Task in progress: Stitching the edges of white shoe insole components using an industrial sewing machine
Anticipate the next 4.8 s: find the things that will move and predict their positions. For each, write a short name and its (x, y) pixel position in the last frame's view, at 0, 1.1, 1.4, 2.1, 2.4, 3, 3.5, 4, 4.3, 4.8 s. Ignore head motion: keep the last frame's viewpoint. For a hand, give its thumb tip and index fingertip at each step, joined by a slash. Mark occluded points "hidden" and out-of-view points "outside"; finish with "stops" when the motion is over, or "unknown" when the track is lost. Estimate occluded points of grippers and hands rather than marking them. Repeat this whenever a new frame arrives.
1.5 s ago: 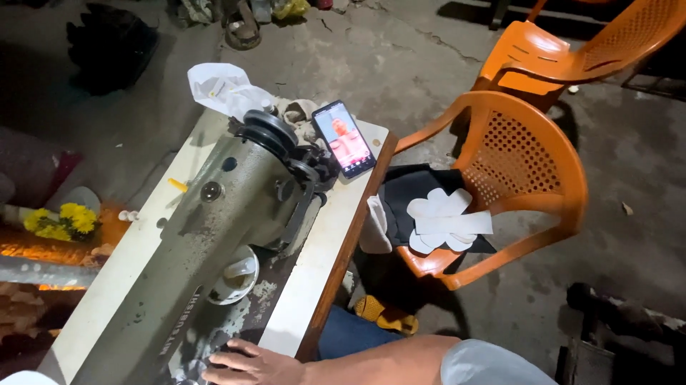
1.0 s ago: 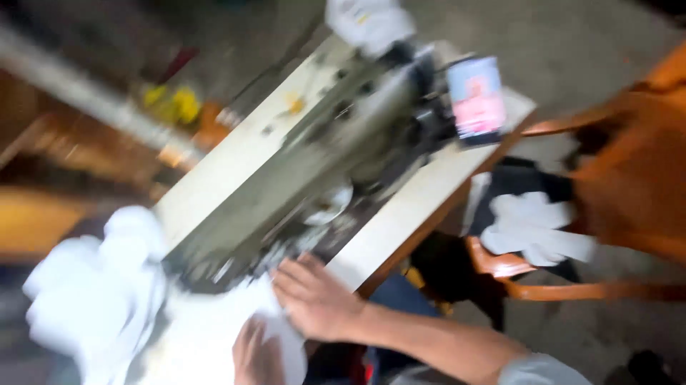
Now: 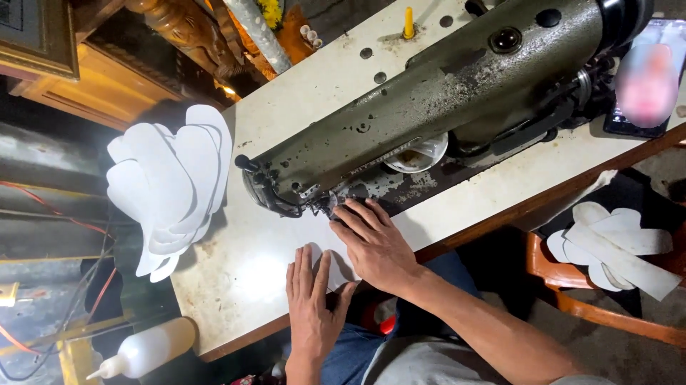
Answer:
white shoe insole: (327, 267) (315, 237) (312, 230) (311, 227) (310, 222) (306, 218) (303, 221) (298, 236) (306, 253) (300, 266)
left hand: (352, 285)/(328, 251) (326, 265)/(308, 235) (321, 259)/(304, 228) (310, 244)/(301, 221) (310, 238)/(301, 217) (309, 233)/(300, 215) (308, 235)/(296, 216) (321, 253)/(309, 233) (334, 280)/(313, 255) (321, 305)/(310, 280)

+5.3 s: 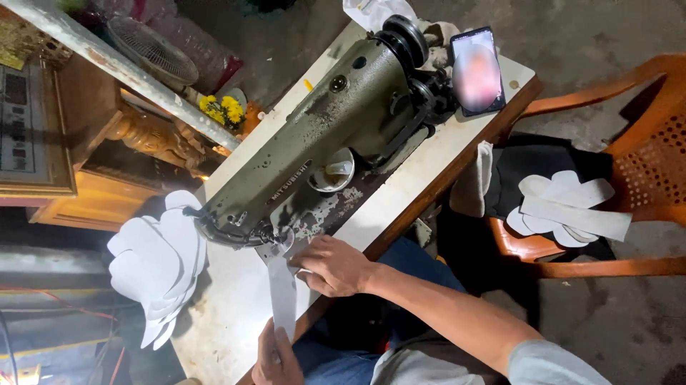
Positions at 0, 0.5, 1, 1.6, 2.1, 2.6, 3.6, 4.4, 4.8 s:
white shoe insole: (283, 299) (295, 311) (317, 331) (271, 328) (152, 278) stops
plastic squeeze bottle of oil: outside outside outside outside outside outside (176, 374) (257, 280) (255, 276)
left hand: (278, 331)/(275, 321) (289, 326)/(285, 315) (310, 324)/(299, 325) (267, 353)/(253, 359) (188, 275)/(164, 266) outside (204, 357)/outside (274, 296)/(235, 279) (271, 292)/(235, 274)
right hand: (301, 277)/(291, 263) (306, 277)/(287, 236) (308, 282)/(310, 270) (302, 268)/(293, 253) (301, 273)/(291, 261) (291, 280)/(285, 271) (296, 279)/(284, 269) (299, 275)/(291, 266) (300, 271)/(291, 265)

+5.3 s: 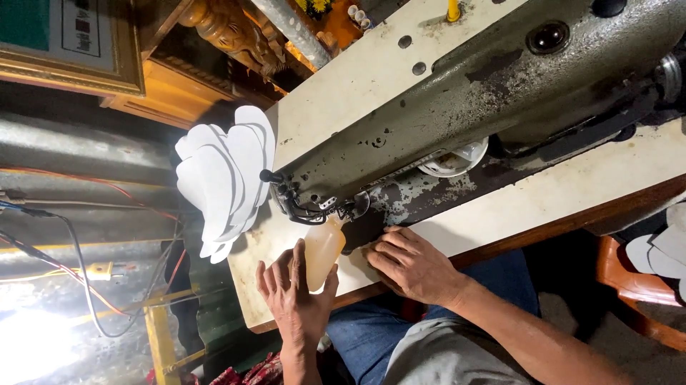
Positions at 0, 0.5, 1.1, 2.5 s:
left hand: (332, 268)/(300, 242) (332, 270)/(299, 243) (333, 271)/(301, 244) (338, 276)/(301, 259)

